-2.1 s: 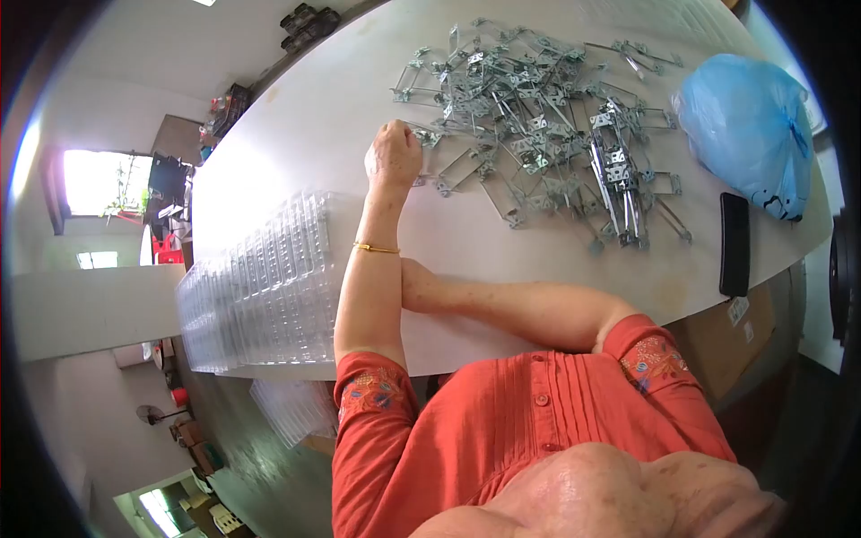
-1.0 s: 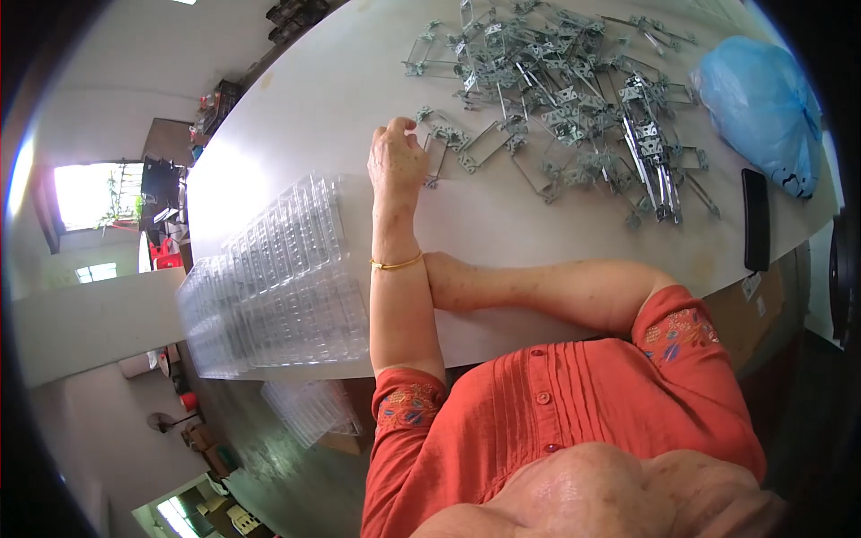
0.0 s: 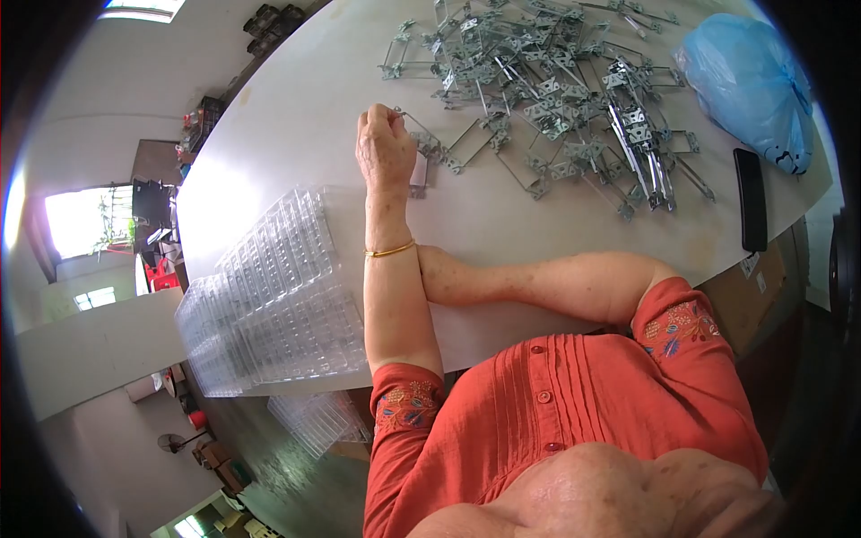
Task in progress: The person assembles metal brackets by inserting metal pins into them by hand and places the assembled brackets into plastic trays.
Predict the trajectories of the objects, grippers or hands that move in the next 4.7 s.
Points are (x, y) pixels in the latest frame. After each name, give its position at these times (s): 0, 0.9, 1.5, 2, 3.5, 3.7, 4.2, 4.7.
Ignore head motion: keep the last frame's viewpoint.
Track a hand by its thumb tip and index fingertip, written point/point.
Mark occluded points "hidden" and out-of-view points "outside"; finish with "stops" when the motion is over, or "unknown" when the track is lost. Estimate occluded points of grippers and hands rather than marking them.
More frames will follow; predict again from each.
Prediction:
rectangular metal bracket: (421, 171) (421, 171) (431, 165) (381, 150) (446, 238) (445, 229) (436, 216) (432, 203)
left hand: (398, 121)/(394, 120) (383, 122)/(383, 131) (432, 146)/(422, 143) (352, 135)/(359, 130) (450, 198)/(466, 203) (445, 194)/(474, 206) (431, 187)/(459, 193) (440, 190)/(450, 191)
right hand: (394, 281)/(388, 273) (395, 278)/(387, 267) (398, 310)/(392, 300) (406, 307)/(393, 297) (472, 186)/(471, 180) (476, 179)/(475, 171) (472, 187)/(473, 181) (473, 191)/(473, 174)

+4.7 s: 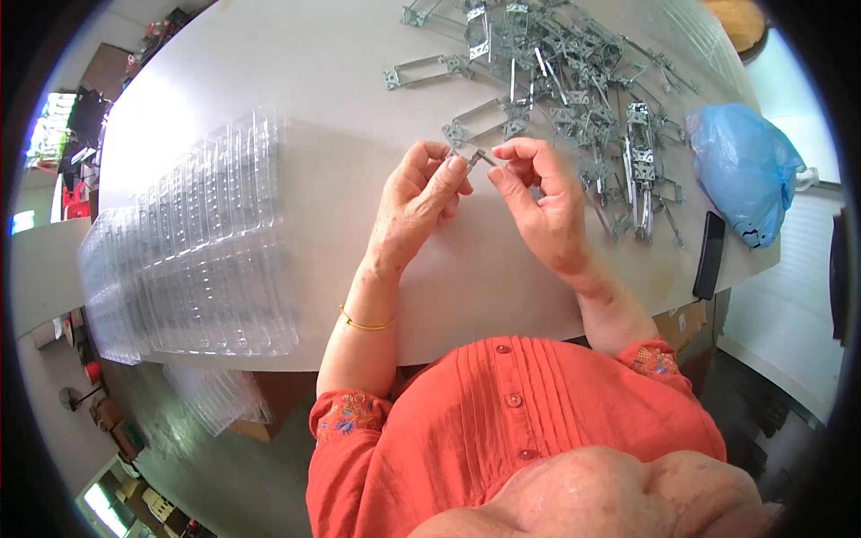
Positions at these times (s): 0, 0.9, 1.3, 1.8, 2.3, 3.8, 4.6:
rectangular metal bracket: (457, 172) (461, 186) (455, 186) (450, 181) (459, 175) (464, 178) (432, 160)
small metal pin: (488, 160) (490, 169) (509, 143) (486, 159) (487, 161) (490, 173) (486, 163)
left hand: (457, 160)/(460, 164) (486, 194)/(474, 182) (451, 159)/(462, 166) (443, 156)/(451, 160) (474, 177)/(466, 176) (478, 185)/(471, 169) (417, 170)/(421, 118)
right hand: (495, 172)/(503, 155) (496, 176)/(497, 174) (514, 161)/(510, 159) (501, 172)/(496, 169) (505, 162)/(485, 169) (497, 182)/(492, 187) (494, 174)/(489, 176)

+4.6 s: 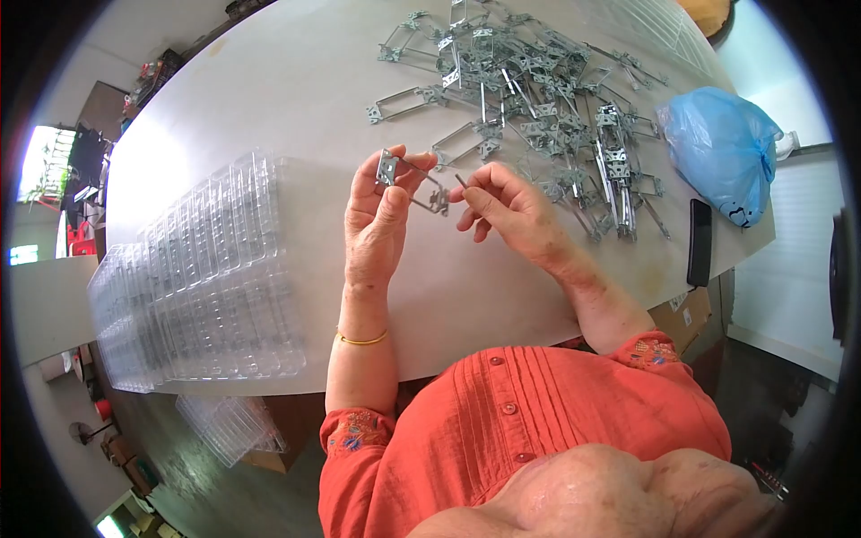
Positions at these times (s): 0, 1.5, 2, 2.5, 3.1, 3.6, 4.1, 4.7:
rectangular metal bracket: (412, 184) (443, 181) (453, 190) (469, 202) (437, 178) (450, 193) (468, 219) (440, 178)
small metal pin: (461, 182) (472, 166) (474, 167) (492, 154) (470, 164) (479, 172) (499, 203) (467, 173)
left hand: (398, 193)/(398, 148) (428, 189)/(440, 191) (444, 202)/(448, 204) (450, 210)/(455, 213) (419, 188)/(431, 192) (438, 201)/(446, 202) (451, 222)/(455, 229) (422, 186)/(433, 193)
right hand: (469, 191)/(466, 194) (482, 179)/(486, 168) (485, 174)/(473, 171) (499, 163)/(494, 160) (481, 174)/(473, 171) (492, 162)/(471, 176) (494, 175)/(491, 183) (482, 178)/(473, 183)

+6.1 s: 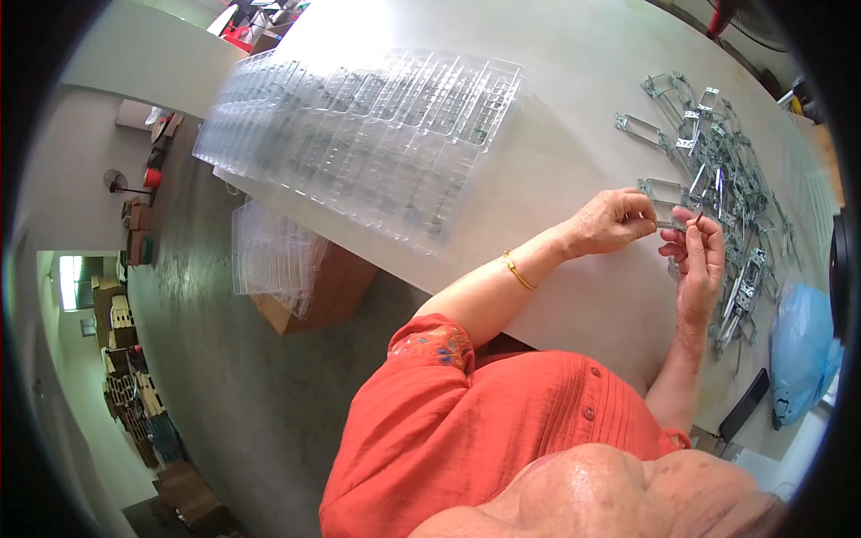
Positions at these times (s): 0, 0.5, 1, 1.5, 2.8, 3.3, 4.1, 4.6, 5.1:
rectangular metal bracket: (662, 225) (660, 223) (661, 222) (658, 236) (291, 149) stops
small metal pin: (698, 218) (712, 224) (712, 225) (717, 233) (596, 237) (540, 219) (560, 214) stops
left hand: (651, 231)/(651, 226) (651, 210)/(645, 209) (650, 211)/(644, 211) (645, 220)/(634, 222) (329, 165)/(323, 168) (345, 169)/(338, 166) (363, 321)/(411, 315) (353, 329)/(405, 328) (356, 345)/(399, 350)
right hand: (695, 227)/(688, 218) (707, 235)/(703, 223) (707, 234)/(705, 223) (711, 243)/(708, 229) (594, 245)/(595, 244) (542, 230)/(542, 226) (560, 223)/(560, 222) stops

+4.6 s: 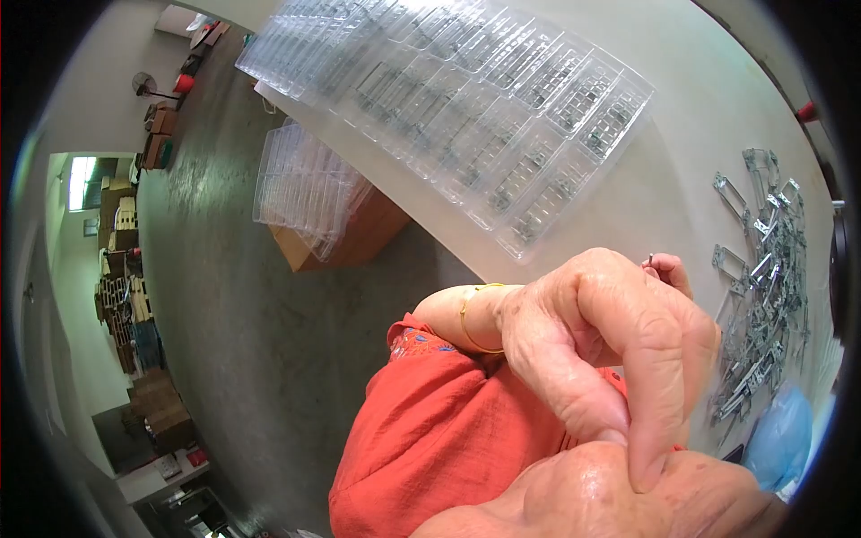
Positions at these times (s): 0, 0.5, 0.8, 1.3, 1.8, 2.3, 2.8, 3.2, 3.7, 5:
rectangular metal bracket: (732, 196) (732, 196) (732, 196) (732, 196) (732, 196) (732, 196) (732, 196) (737, 198) (718, 203) (697, 216)
small metal pin: (650, 260) (650, 259) (648, 258) (648, 257) (648, 257) (641, 256) (613, 329) (620, 333) (625, 328) (741, 263)
left hand: (591, 471)/(632, 464) (579, 479)/(611, 476) (575, 481)/(606, 476) (586, 477)/(610, 474) (579, 476)/(611, 476) (686, 430)/(692, 426) (768, 281)/(753, 286) (743, 218)/(752, 197) (727, 219)/(732, 207) (721, 197)/(732, 221)
right hand: (647, 268)/(647, 267) (647, 269)/(646, 265) (645, 269)/(645, 266) (645, 270)/(644, 265) (645, 269)/(645, 265) (643, 272)/(644, 269) (619, 341)/(624, 337) (622, 347)/(626, 342) (629, 343)/(628, 335) (741, 276)/(734, 274)

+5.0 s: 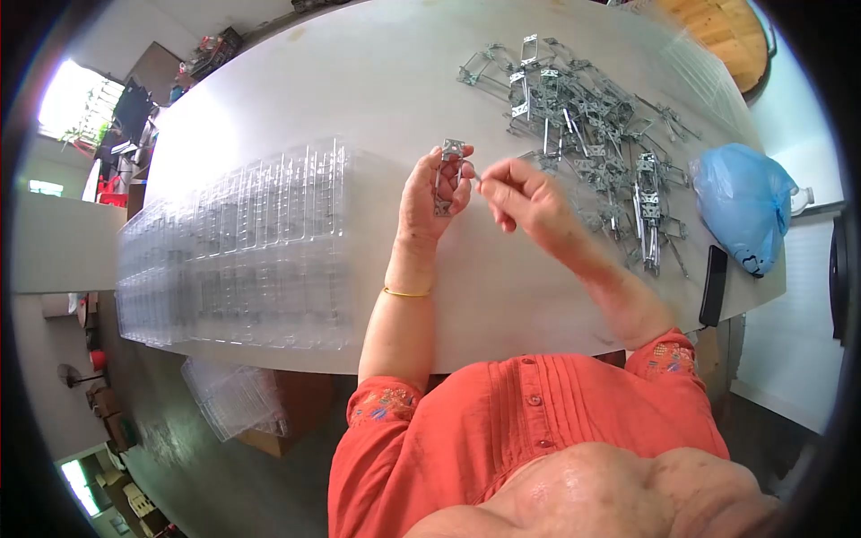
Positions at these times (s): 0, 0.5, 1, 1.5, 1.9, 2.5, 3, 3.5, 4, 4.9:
rectangular metal bracket: (448, 176) (450, 172) (455, 173) (457, 178) (483, 178) (484, 180) (466, 186) (469, 188) (491, 189) (471, 187)
small metal pin: (478, 179) (461, 138) (465, 142) (472, 154) (481, 162) (527, 145) (495, 167) (495, 167) (501, 191) (493, 176)
left hand: (434, 149)/(465, 150) (433, 145)/(459, 148) (441, 147)/(464, 151) (450, 153)/(465, 151) (484, 176)/(486, 174) (491, 185)/(500, 177) (465, 167)/(484, 162) (480, 179)/(490, 171) (496, 202)/(497, 170) (476, 176)/(485, 165)
right hand: (487, 187)/(483, 192) (475, 139)/(479, 140) (478, 145)/(481, 147) (480, 157)/(475, 150) (489, 169)/(481, 170) (519, 154)/(517, 157) (504, 176)/(503, 173) (507, 172)/(501, 170) (508, 176)/(504, 186) (500, 181)/(496, 185)

